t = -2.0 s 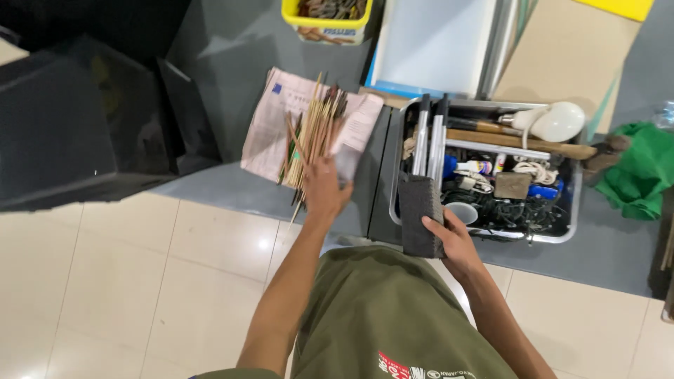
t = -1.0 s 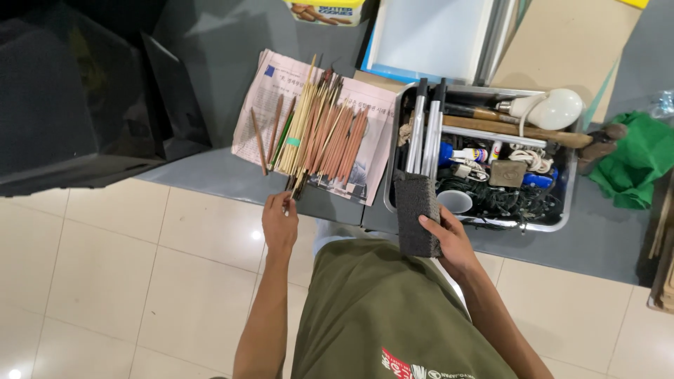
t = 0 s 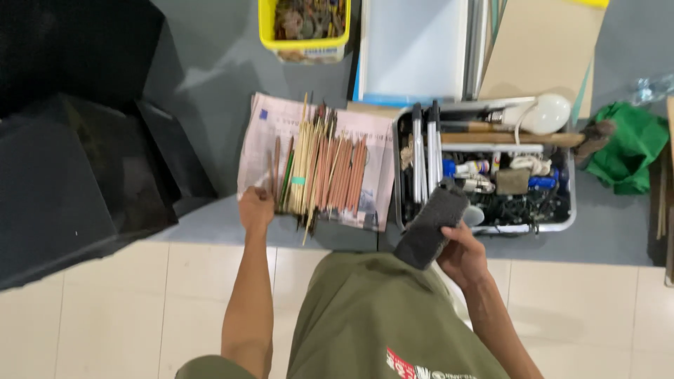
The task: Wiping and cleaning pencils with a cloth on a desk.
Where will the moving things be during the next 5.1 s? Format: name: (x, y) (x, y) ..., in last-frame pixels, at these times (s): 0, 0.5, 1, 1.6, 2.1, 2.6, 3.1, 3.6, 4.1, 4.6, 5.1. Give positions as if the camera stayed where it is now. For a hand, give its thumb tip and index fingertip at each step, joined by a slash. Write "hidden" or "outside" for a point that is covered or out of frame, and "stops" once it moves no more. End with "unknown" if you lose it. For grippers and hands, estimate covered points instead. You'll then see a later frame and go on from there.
dark gray cloth: (430, 226) (418, 216) (414, 211) (420, 214) (432, 197) (438, 204) (434, 201) (454, 187) (498, 171) (492, 194) (429, 198)
brown wooden pencil: (270, 175) (275, 174) (269, 171) (418, 211) (423, 203) (435, 203) (437, 196) (446, 190) (439, 201) (385, 173) (430, 191)
left hand: (269, 194)/(263, 193) (279, 191)/(274, 193) (279, 184)/(276, 183) (405, 227)/(398, 231) (397, 237)/(383, 233) (402, 226)/(392, 231) (401, 218)/(399, 237) (412, 225)/(403, 227) (411, 229)/(403, 230) (371, 220)/(372, 219) (400, 235)/(394, 228)
right hand: (447, 230)/(432, 208) (435, 220)/(416, 199) (439, 207)/(407, 197) (421, 211)/(405, 203) (441, 175)/(429, 189) (438, 184)/(432, 190) (428, 184)/(425, 193) (449, 170)/(447, 179) (496, 154)/(492, 162) (497, 178)/(477, 181) (429, 191)/(418, 192)

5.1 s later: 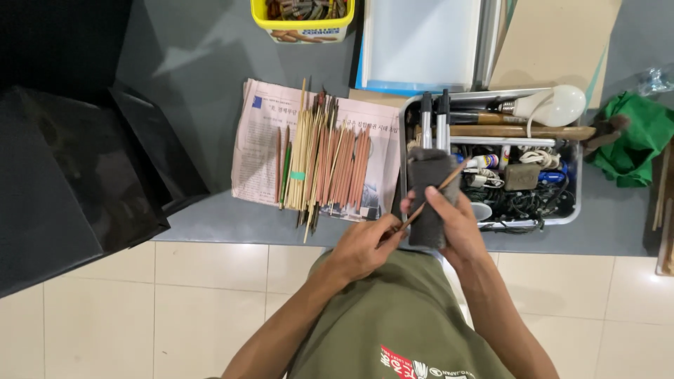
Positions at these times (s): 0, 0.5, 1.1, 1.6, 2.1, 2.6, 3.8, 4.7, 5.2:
dark gray cloth: (431, 197) (506, 186) (450, 207) (402, 216) (423, 238) (414, 227) (317, 226) (425, 226) (405, 243)
brown wooden pencil: (434, 194) (266, 170) (257, 157) (265, 163) stops
brown wooden pencil: (279, 164) (279, 164) (279, 164) (328, 195) (437, 234) (428, 222) (312, 208) (255, 175) (252, 173)
left hand: (401, 236)/(395, 229) (269, 187)/(264, 187) (273, 179)/(268, 180) (326, 211)/(326, 205) (404, 257)/(403, 261) (401, 254)/(394, 262) (297, 249)/(294, 254) (257, 191)/(247, 193) (253, 191)/(241, 186)
right hand: (431, 190)/(420, 190) (506, 181)/(496, 171) (461, 202)/(451, 191) (426, 225)/(411, 198) (418, 224)/(407, 230) (416, 199)/(401, 220) (317, 204)/(313, 209) (435, 207)/(421, 207) (416, 223)/(396, 215)

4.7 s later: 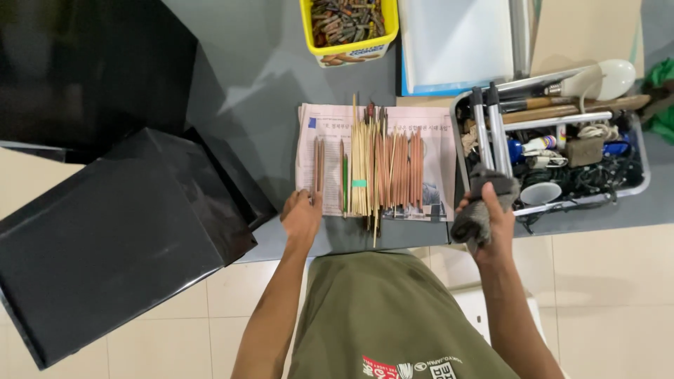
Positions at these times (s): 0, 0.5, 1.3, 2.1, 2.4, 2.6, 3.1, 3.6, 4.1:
dark gray cloth: (483, 206) (464, 224) (432, 225) (423, 217) (434, 203) (425, 204) (410, 204) (489, 180) (466, 211)
brown wooden pencil: (341, 174) (341, 174) (340, 169) (423, 213) (435, 204) (428, 197) (410, 203) (350, 190) (313, 165)
left hand: (317, 191)/(309, 194) (313, 192)/(303, 188) (346, 189)/(337, 191) (405, 241)/(397, 249) (408, 246)/(405, 255) (400, 239)/(389, 243) (389, 238)/(386, 242) (338, 206)/(339, 208) (323, 187)/(306, 186)
right hand: (491, 185)/(478, 188) (472, 201)/(451, 197) (448, 207)/(420, 197) (420, 203)/(404, 200) (447, 177)/(423, 182) (428, 179)/(415, 177) (402, 185)/(397, 184) (504, 159)/(488, 165) (469, 191)/(465, 193)

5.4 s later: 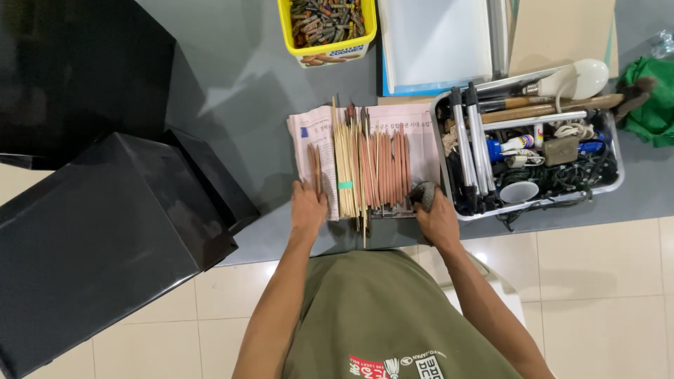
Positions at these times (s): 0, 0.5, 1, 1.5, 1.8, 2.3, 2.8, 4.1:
dark gray cloth: (423, 197) (426, 198) (410, 186) (402, 188) stops
pile of pencils, sticks and brushes: (370, 166) (366, 169) (375, 149) stops
gray tray full of tools: (526, 142) (526, 142) (526, 142) (526, 142) (526, 142) (532, 145) (533, 161) (485, 104)
left hand: (325, 193)/(306, 187) (329, 199)/(315, 186) (329, 208)/(314, 201) (337, 196)/(330, 192) (407, 181)/(398, 180) (462, 184)/(437, 177) (434, 171)/(424, 181) (373, 155)/(375, 163)
right hand: (417, 204)/(435, 185) (420, 203)/(437, 192) (405, 200)/(430, 169) (529, 140)/(540, 125) (663, 116)/outside (613, 156)/(619, 155) (621, 140)/(625, 160) (613, 44)/(620, 62)

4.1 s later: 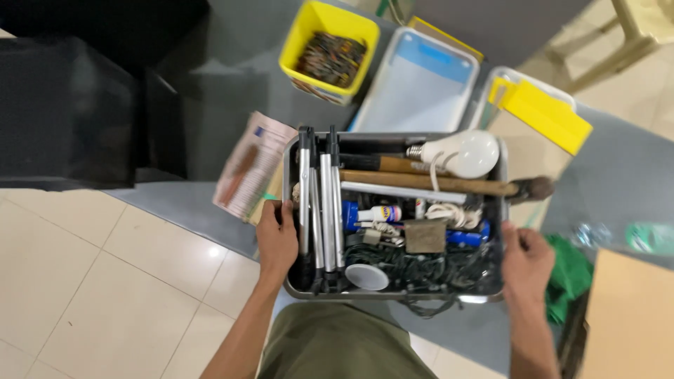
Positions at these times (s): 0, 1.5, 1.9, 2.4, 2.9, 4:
gray tray full of tools: (395, 216) (245, 74) (241, 76) (240, 77) (248, 77) (251, 79)
left hand: (287, 201)/(286, 209) (198, 136)/(207, 141) (196, 135)/(202, 138) (196, 135)/(207, 141) (202, 138)/(213, 143) (208, 145)/(220, 151)
right hand: (509, 225)/(508, 241) outside outside outside outside outside

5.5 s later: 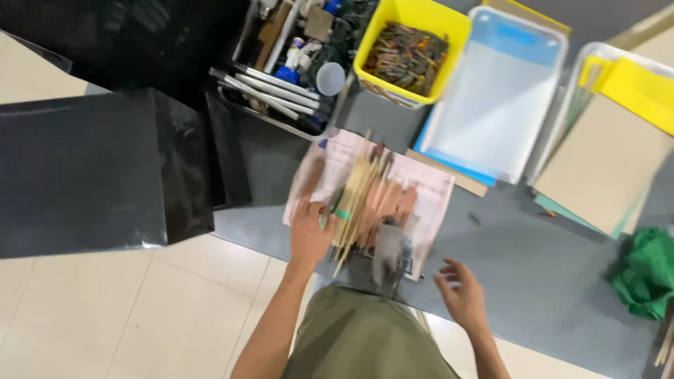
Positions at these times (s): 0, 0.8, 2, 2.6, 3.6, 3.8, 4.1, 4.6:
dark gray cloth: (390, 254) (390, 254) (390, 254) (390, 254) (477, 303) (493, 315) (526, 330) (523, 335)
brown wooden pencil: (314, 181) (314, 181) (372, 223) (412, 238) (402, 236) (358, 213) (364, 210) (375, 220)
brown wooden pencil: (310, 180) (310, 180) (370, 222) (411, 237) (403, 236) (358, 214) (361, 212) (363, 216)
brown wooden pencil: (306, 179) (306, 179) (366, 221) (408, 236) (400, 236) (355, 213) stops
pile of pencils, sticks and brushes: (371, 202) (371, 202) (415, 238) (462, 267) (510, 288) stops
pink folded newspaper: (370, 202) (370, 202) (424, 234) (470, 261) (509, 283) stops
left hand: (332, 217)/(326, 209) (303, 203)/(296, 192) (356, 243)/(348, 227) (395, 255)/(387, 243) (396, 247)/(387, 245) (355, 226)/(345, 222) (363, 227)/(346, 218) (484, 279)/(468, 271)
right hand: (440, 279)/(449, 263) (400, 292)/(424, 274) (453, 277)/(458, 278) (488, 302)/(489, 305) (474, 315)/(492, 313) (496, 327)/(502, 317) (529, 347)/(533, 320) (556, 337)/(526, 317)

